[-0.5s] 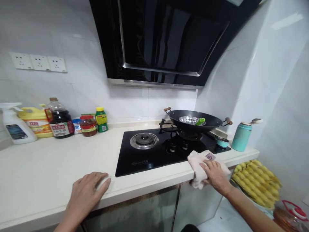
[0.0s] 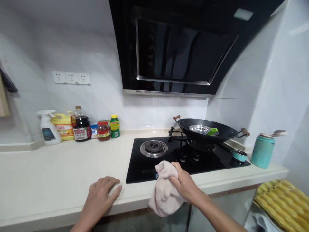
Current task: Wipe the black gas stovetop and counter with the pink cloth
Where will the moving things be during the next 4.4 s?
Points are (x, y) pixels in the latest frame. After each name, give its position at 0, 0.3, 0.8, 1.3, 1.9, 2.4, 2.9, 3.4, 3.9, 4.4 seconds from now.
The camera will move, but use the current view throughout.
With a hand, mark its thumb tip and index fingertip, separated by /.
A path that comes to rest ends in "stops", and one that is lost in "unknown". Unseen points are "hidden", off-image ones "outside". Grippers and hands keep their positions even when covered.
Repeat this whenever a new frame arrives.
pink cloth: (167, 189) (167, 167) (168, 154) (164, 140) (134, 142) (137, 165) (170, 149) (156, 140) (138, 152) (165, 161)
left hand: (119, 187)/(119, 184) (118, 187)/(120, 184) (125, 179)/(128, 171) (133, 183)/(136, 165) (131, 174)/(132, 159) (124, 161)/(125, 156) (129, 165)/(131, 160) (132, 171)/(134, 163) (128, 164)/(131, 159) (129, 165)/(132, 161)
right hand: (169, 176)/(168, 166) (169, 154)/(168, 145) (165, 155)/(167, 152) (161, 140)/(163, 138) (130, 145)/(132, 141) (137, 170)/(134, 164) (167, 151)/(169, 148) (148, 141)/(149, 141) (134, 145)/(137, 152) (160, 158)/(161, 157)

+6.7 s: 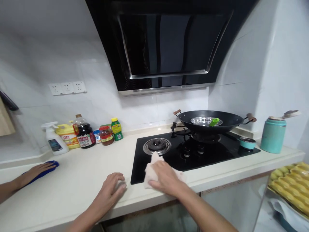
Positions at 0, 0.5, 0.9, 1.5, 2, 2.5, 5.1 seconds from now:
pink cloth: (158, 172) (217, 163) (212, 168) (159, 194) (160, 188) (183, 185) (130, 147)
left hand: (124, 185)/(125, 181) (121, 184)/(120, 189) (122, 182)/(120, 192) (153, 204)/(159, 187) (176, 196)/(173, 181) (199, 190)/(195, 176) (135, 147)/(134, 142)
right hand: (149, 185)/(150, 172) (213, 165)/(214, 158) (206, 166)/(213, 166) (169, 183)/(164, 174) (190, 165)/(190, 167) (195, 162)/(193, 164) (198, 169)/(199, 167)

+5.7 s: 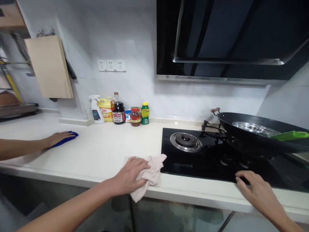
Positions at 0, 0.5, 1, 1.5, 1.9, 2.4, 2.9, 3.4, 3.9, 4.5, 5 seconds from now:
pink cloth: (147, 174) (121, 152) (148, 145) (157, 156) (166, 149) (164, 128) (197, 133) (208, 141) (207, 143) (207, 137) (207, 138)
left hand: (143, 179)/(150, 168) (122, 152)/(123, 143) (155, 146)/(153, 138) (158, 153)/(160, 150) (168, 150)/(168, 143) (172, 127)/(168, 125) (207, 134)/(201, 129) (222, 146)/(213, 137) (222, 149)/(212, 139) (221, 142)/(213, 134) (220, 143)/(214, 136)

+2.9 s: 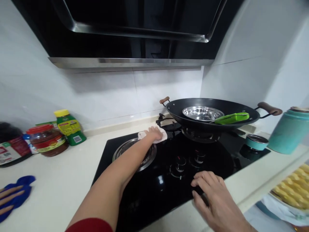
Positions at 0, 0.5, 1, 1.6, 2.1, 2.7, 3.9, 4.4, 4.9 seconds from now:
pink cloth: (154, 135) (163, 144) (163, 148) (163, 139) (163, 140) (158, 164) outside outside outside
left hand: (163, 133)/(157, 129) (177, 147)/(168, 137) (178, 152)/(168, 141) (176, 141)/(169, 132) (175, 143)/(170, 135) (176, 169)/(169, 154) outside (93, 204)/(100, 199) (76, 188)/(78, 186)
right hand: (196, 191)/(193, 188) (196, 192)/(194, 191) (196, 193)/(193, 190) (196, 192)/(193, 189) (197, 192)/(194, 190) (197, 193)/(195, 190) (197, 196)/(194, 190) (196, 194)/(193, 189) outside/(83, 226)

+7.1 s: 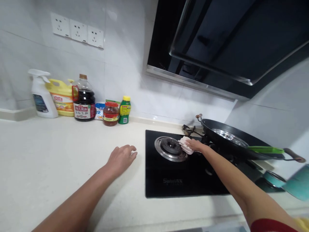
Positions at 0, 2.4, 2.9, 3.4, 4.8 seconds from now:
pink cloth: (187, 145) (165, 134) (190, 147) (188, 159) (230, 173)
right hand: (184, 145)/(184, 141) (163, 136)/(164, 133) (184, 148)/(184, 144) (188, 160)/(187, 155) (220, 158)/(221, 157)

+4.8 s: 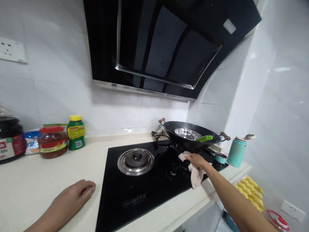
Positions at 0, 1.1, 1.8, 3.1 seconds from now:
pink cloth: (193, 168) (178, 164) (191, 177) hidden
right hand: (184, 157)/(185, 155) (185, 180)/(182, 180) (197, 187)/(202, 194) unknown

